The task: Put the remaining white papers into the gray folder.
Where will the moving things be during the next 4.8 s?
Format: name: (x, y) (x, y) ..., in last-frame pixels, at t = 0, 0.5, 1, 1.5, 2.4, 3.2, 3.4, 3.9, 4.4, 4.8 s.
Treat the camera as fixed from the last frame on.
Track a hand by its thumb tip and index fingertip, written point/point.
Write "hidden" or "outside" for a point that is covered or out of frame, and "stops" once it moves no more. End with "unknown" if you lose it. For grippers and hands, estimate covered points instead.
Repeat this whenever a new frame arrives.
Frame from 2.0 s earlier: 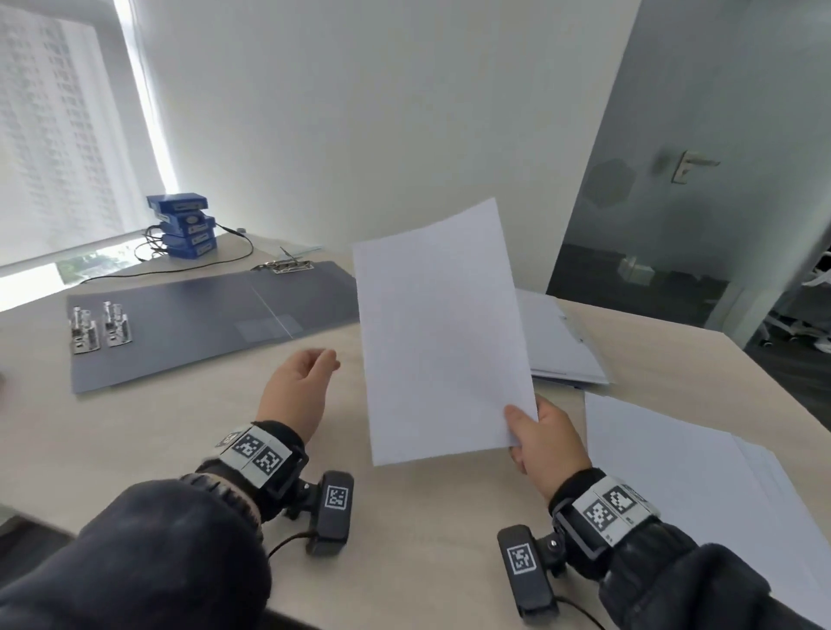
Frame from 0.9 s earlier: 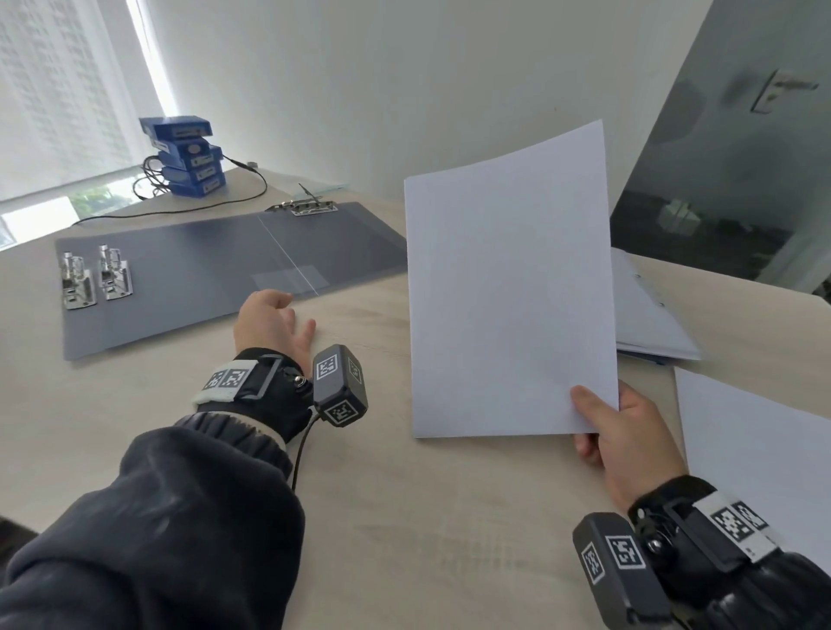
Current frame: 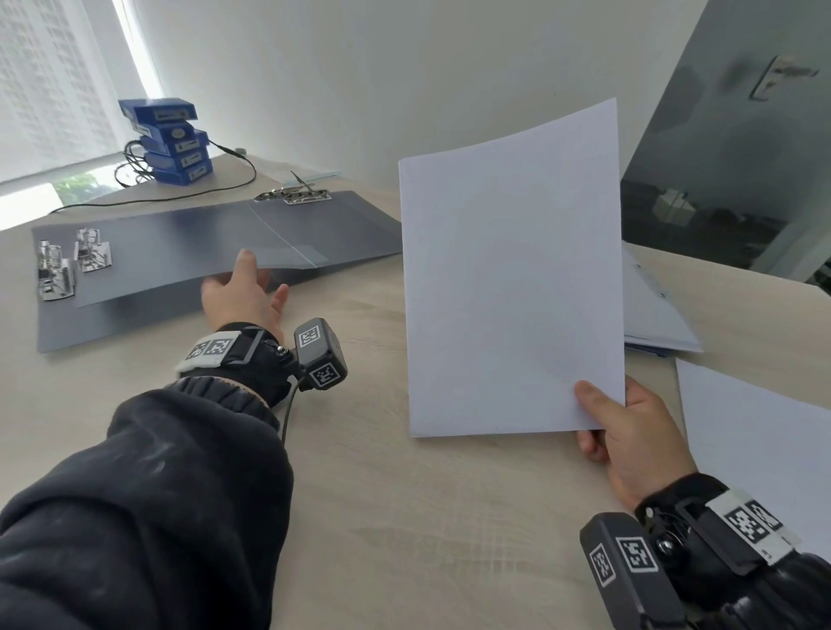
stack of white papers: (513, 279) (511, 281) (561, 284) outside outside (609, 390) (583, 381) (544, 381) (533, 407) (533, 407)
gray folder with metal clips: (266, 243) (273, 243) (260, 271) outside (679, 423) (690, 423) stops
left hand: (248, 253)/(245, 268) (262, 287)/(266, 285) (237, 339)/(256, 333) (476, 86)/(477, 29) (648, 477)/(653, 482) (415, 389)/(435, 366) (421, 393)/(416, 337) (430, 343)/(430, 354) stops
right hand: (578, 381)/(570, 387) (579, 381)/(568, 387) (634, 398)/(617, 405) outside outside (722, 486)/(701, 483) (688, 471)/(670, 470) (644, 456)/(625, 457) (632, 463)/(617, 450) (661, 473)/(640, 416)

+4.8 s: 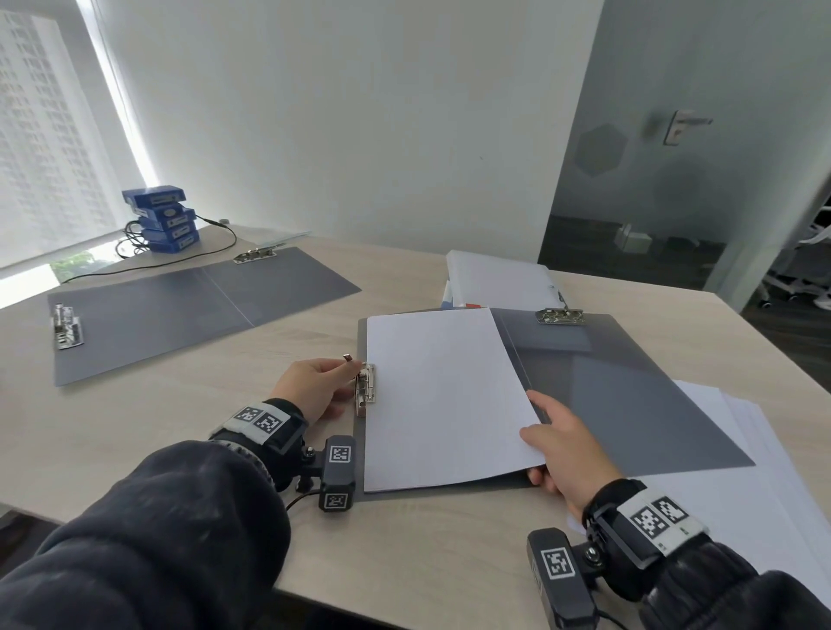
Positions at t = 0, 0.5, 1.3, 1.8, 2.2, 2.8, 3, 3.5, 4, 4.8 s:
stack of white papers: (441, 396) (440, 397) (444, 397) (448, 389) (447, 389) (444, 392) (426, 396) (379, 413) stops
gray folder with metal clips: (532, 386) (532, 386) (532, 386) (534, 384) (534, 385) (534, 385) (517, 394) (462, 405) (500, 421) (440, 397)
left hand: (360, 357)/(361, 366) (351, 371)/(363, 368) (364, 374)/(362, 373) (369, 392)/(368, 370) (364, 407)/(372, 375) (376, 405)/(373, 375) (341, 409)/(351, 381) (352, 376)/(349, 358) (736, 557)/(727, 551) (638, 474)/(614, 448)
right hand: (528, 431)/(514, 392) (527, 434)/(512, 388) (529, 435)/(513, 387) (530, 434)/(515, 386) (529, 434)/(515, 386) (526, 429)/(514, 389) (522, 429)/(508, 417) (535, 428)/(523, 433) (812, 487)/(792, 487) (830, 516)/(804, 497)

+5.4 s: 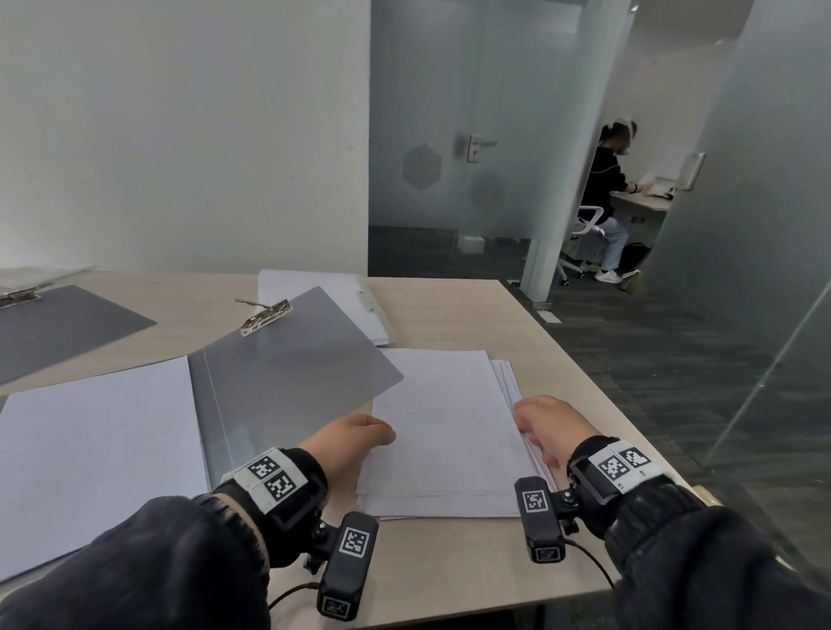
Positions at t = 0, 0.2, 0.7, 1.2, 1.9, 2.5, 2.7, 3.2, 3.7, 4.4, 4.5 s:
stack of white papers: (444, 429) (443, 431) (442, 434) (497, 357) (498, 398) (515, 408) (520, 405) (542, 361) (513, 345) (516, 364) (517, 365)
left hand: (397, 435)/(396, 435) (397, 442)/(395, 442) (396, 445)/(393, 446) (387, 391)/(388, 376) (436, 403)/(439, 415) (450, 396)/(440, 415) (439, 394)/(437, 418) (427, 396)/(404, 390) (421, 361)/(433, 345) (450, 374)/(435, 337) (448, 377)/(442, 346)
right hand: (520, 414)/(510, 413) (519, 415)/(517, 413) (502, 440)/(495, 435) (547, 406)/(540, 388) (558, 430)/(551, 416) (566, 438)/(559, 426) (574, 436)/(567, 424) (594, 402)/(588, 388) (556, 402)/(551, 377) (557, 384)/(555, 365) (555, 382)/(554, 361)

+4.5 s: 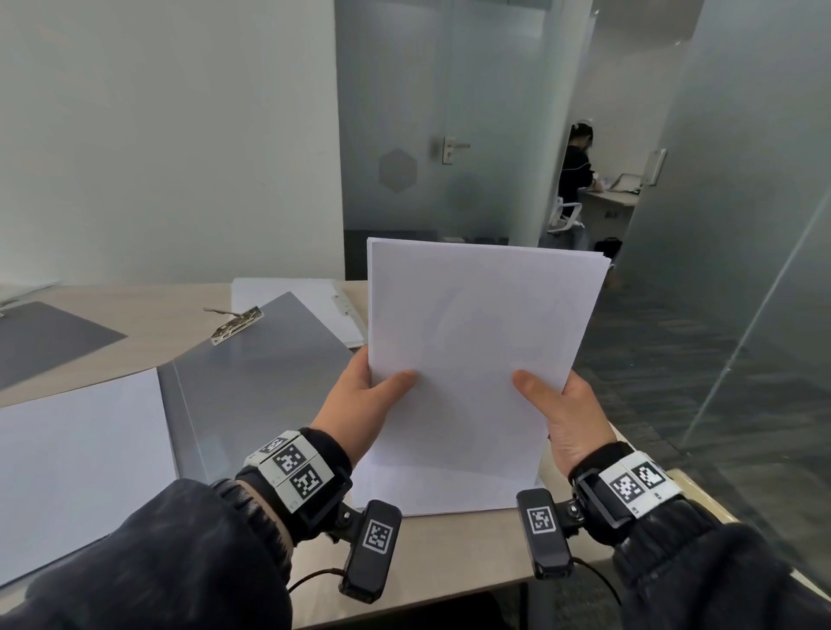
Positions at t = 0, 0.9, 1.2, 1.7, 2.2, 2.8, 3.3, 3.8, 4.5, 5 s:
gray folder with metal clips: (186, 426) (186, 426) (186, 426) (252, 380) (236, 390) (147, 559) (11, 582) stops
stack of white papers: (473, 357) (382, 385) (247, 391) (87, 436) (98, 437) (86, 419) (148, 408) (184, 370) (185, 383) (226, 523)
left hand: (412, 373)/(407, 344) (345, 414)/(352, 412) (203, 426)/(215, 425) (31, 480)/(43, 475) (48, 475)/(56, 474) (33, 457)/(44, 452) (95, 450)/(113, 446) (116, 452)/(133, 428) (119, 407)/(132, 404) (127, 470)/(142, 468)
right hand: (515, 372)/(515, 353) (419, 384)/(419, 381) (376, 350)/(368, 363) (304, 391)/(300, 356) (265, 428)/(275, 383) (262, 522)/(261, 433) (275, 408)/(281, 395) (237, 407)/(238, 389) (247, 353)/(234, 348) (306, 433)/(304, 431)

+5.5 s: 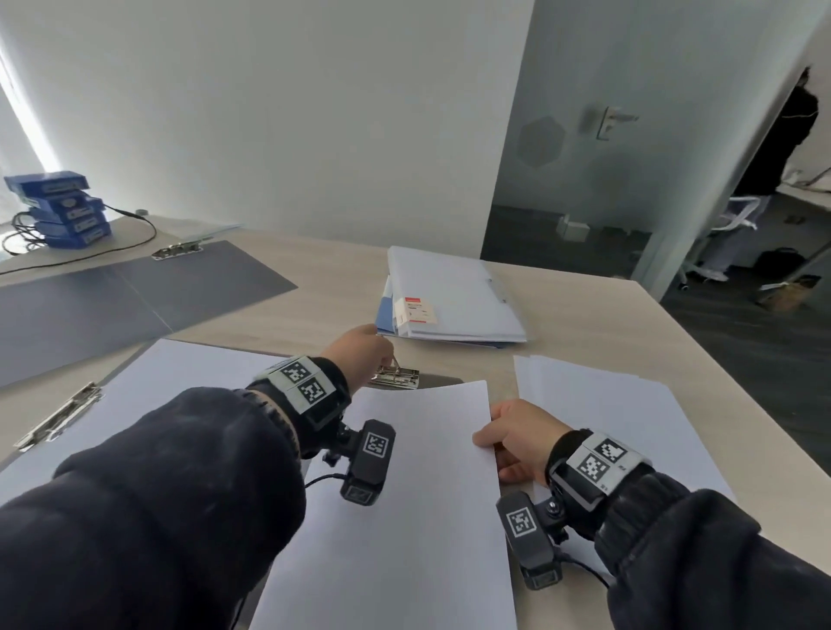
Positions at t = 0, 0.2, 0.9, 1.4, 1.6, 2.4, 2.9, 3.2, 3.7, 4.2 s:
stack of white papers: (409, 500) (408, 499) (375, 492) (372, 493) (370, 491) (376, 486) (373, 487) stops
left hand: (385, 362)/(387, 351) (416, 371)/(437, 354) (312, 413)/(315, 408) (308, 412)/(309, 407) (309, 407)/(308, 403) (322, 376)/(327, 368) (305, 378)/(318, 371) stops
right hand: (480, 444)/(468, 440) (479, 444)/(470, 439) (455, 434)/(453, 433) (467, 423)/(460, 427) (462, 421)/(458, 423) (458, 405)/(461, 398) (471, 408)/(465, 413) (472, 405)/(466, 410) (468, 405)/(465, 413) (475, 404)/(466, 410)

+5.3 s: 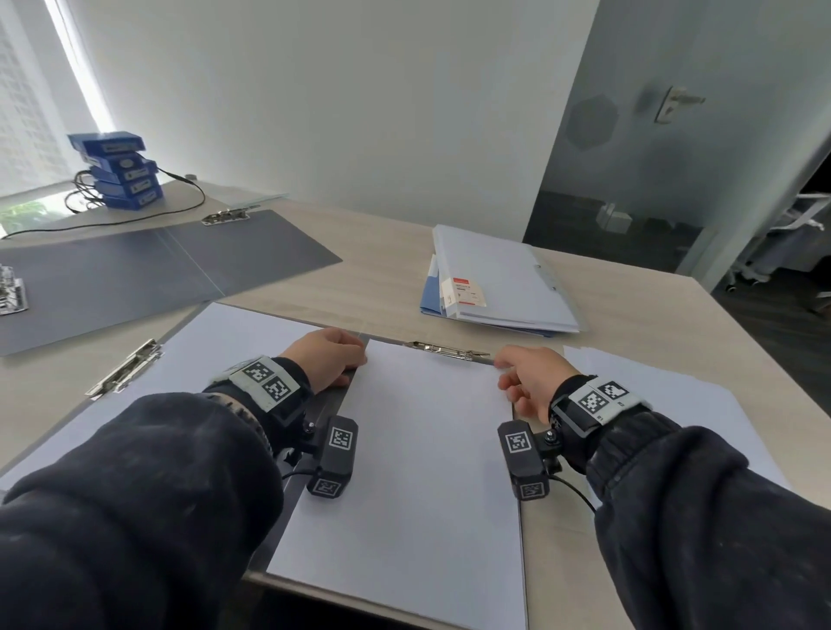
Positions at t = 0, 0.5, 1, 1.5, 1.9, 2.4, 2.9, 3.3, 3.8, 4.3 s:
stack of white papers: (188, 368) (188, 368) (188, 368) (188, 368) (188, 368) (188, 368) (188, 368) (188, 368) (188, 368) (222, 354)
gray folder with metal clips: (299, 474) (299, 474) (299, 474) (299, 474) (299, 474) (299, 474) (299, 474) (299, 474) (299, 440) (265, 482)
left hand: (363, 357)/(365, 353) (362, 357)/(366, 354) (362, 357)/(368, 355) (363, 357)/(368, 355) (363, 357)/(369, 355) (364, 361)/(369, 362) (184, 383)/(188, 369) (101, 406)/(73, 390) (53, 382)/(44, 408) (73, 298)/(88, 246)
right hand: (499, 363)/(497, 373) (462, 327)/(448, 316) (432, 344)/(423, 309) (431, 362)/(405, 327) (437, 367)/(408, 336) (453, 401)/(440, 369) (414, 505)/(430, 405) (410, 491)/(435, 396) (421, 496)/(438, 394) (420, 488)/(440, 399)

